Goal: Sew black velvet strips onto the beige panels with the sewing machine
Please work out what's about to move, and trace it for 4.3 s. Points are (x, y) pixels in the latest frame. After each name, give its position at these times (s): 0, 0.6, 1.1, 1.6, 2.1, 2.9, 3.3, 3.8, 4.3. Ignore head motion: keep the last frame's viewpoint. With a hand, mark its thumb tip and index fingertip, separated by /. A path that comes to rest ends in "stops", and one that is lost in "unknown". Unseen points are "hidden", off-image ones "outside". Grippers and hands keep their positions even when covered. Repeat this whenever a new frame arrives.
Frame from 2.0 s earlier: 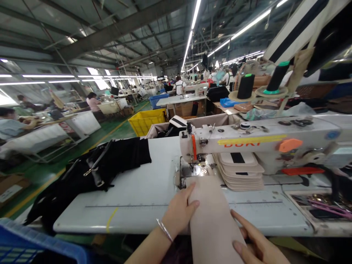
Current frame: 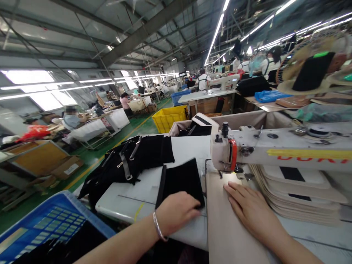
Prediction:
beige panel with black stripe: (231, 227) (236, 239) (247, 239) (245, 238) (246, 242) (249, 231) (250, 236) (250, 244) (244, 225)
black velvet piece with zipper: (181, 187) (188, 220) (205, 228) (206, 225) (206, 226) (207, 217) (207, 225) (208, 216) (207, 203)
beige panel with black stripe: hidden hidden hidden hidden hidden (294, 181) (308, 185) stops
left hand: (194, 200)/(197, 195) (201, 174)/(200, 172) (218, 178)/(218, 178) (222, 189)/(226, 184) (221, 188)/(226, 183) (220, 213)/(232, 205) (220, 213)/(232, 206) outside/(245, 262) (230, 261)/(241, 253)
right hand: (232, 200)/(226, 187) (232, 198)/(224, 186) (231, 197)/(224, 183) (231, 198)/(223, 184) (234, 197)/(226, 185) (273, 198)/(275, 173) (280, 218)/(278, 188) (243, 219)/(230, 203) (242, 220)/(229, 204)

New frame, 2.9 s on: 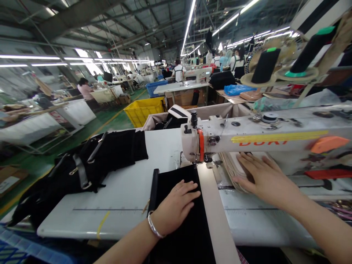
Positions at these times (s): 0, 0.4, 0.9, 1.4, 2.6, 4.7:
beige panel with black stripe: (216, 216) (217, 221) (216, 230) (211, 213) (205, 173) (179, 117)
black velvet piece with zipper: (179, 213) (178, 221) (178, 213) (177, 199) (176, 161) (166, 121)
beige panel with black stripe: (250, 163) (259, 166) stops
left hand: (192, 204)/(203, 194) (192, 205)/(203, 196) outside/(213, 246) (200, 250)/(209, 239) (189, 185)/(197, 185) (178, 163)/(179, 152)
right hand: (236, 180)/(237, 158) (240, 198)/(239, 172) (212, 205)/(202, 192) (211, 205)/(201, 193) (206, 198)/(198, 187) (220, 192)/(211, 181)

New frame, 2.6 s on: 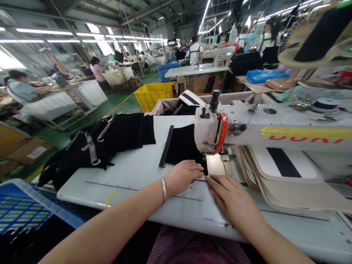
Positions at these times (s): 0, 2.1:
beige panel with black stripe: (216, 165) (192, 101)
black velvet piece with zipper: (184, 149) (177, 105)
left hand: (197, 175)/(205, 176) (186, 151)/(188, 140)
right hand: (214, 190)/(206, 178) (232, 188)/(223, 174)

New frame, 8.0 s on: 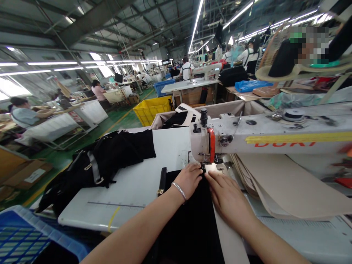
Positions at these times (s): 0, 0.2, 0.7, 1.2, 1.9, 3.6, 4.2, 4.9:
beige panel with black stripe: (225, 227) (225, 223) (222, 215) (214, 181) (211, 169) hidden (192, 111) (192, 111)
black velvet piece with zipper: (188, 220) (188, 212) (186, 198) (182, 175) (179, 154) hidden (180, 117) (180, 117)
beige panel with black stripe: (289, 185) (289, 185) (289, 185) (289, 185) (289, 185) (289, 185) (282, 183) (284, 173)
left hand: (202, 178)/(205, 173) (206, 211)/(212, 199) (209, 258)/(217, 237) (204, 218)/(212, 214) (199, 181)/(206, 181) unknown
right hand: (214, 188)/(205, 176) (214, 191)/(206, 179) (214, 191)/(206, 179) (213, 191)/(206, 179) (213, 190)/(206, 178) (210, 189)/(208, 177) (265, 208)/(273, 177) (335, 226)/(308, 195)

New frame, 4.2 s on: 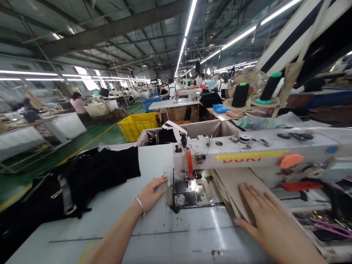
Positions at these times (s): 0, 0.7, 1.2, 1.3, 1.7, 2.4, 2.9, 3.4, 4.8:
beige panel with black stripe: (247, 192) (246, 185) (245, 232) (238, 248) (207, 257) (196, 249) (195, 239) (187, 231) (206, 250)
black velvet piece with zipper: hidden hidden hidden hidden hidden hidden hidden (103, 166) (171, 246)
left hand: (165, 191)/(169, 180) (245, 225)/(243, 201) (214, 198)/(202, 181) (209, 214)/(195, 190) (185, 225)/(186, 208) (188, 202)/(190, 189) (176, 197)/(182, 187) (110, 174)/(115, 165) (184, 186)/(185, 186)
right hand: (239, 217)/(241, 188) (278, 224)/(259, 200) unknown

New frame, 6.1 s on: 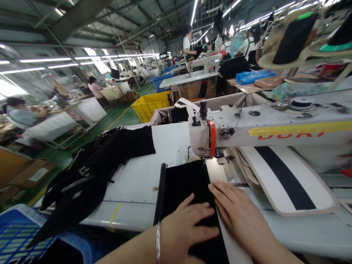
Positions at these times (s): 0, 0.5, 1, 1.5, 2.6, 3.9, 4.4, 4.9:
beige panel with black stripe: (227, 216) (223, 212) (215, 181) (213, 169) (210, 159) (191, 105) stops
black velvet piece with zipper: (186, 202) (186, 196) (183, 174) (183, 158) (179, 141) (178, 113) stops
beige panel with black stripe: (286, 178) (286, 178) (286, 178) (286, 178) (286, 178) (278, 177) (284, 214) (230, 231)
left hand: (209, 247)/(217, 224) (206, 248)/(214, 234) (201, 214)/(212, 210) (201, 191)/(208, 188) (197, 162)/(203, 163) (190, 157)/(194, 149) (224, 196)/(226, 182) (217, 228)/(209, 208)
right hand: (219, 202)/(209, 186) (218, 201)/(209, 185) (216, 200)/(208, 184) (216, 196)/(208, 182) (211, 177)/(206, 165) (271, 195)/(295, 166) (320, 216)/(313, 187) unknown

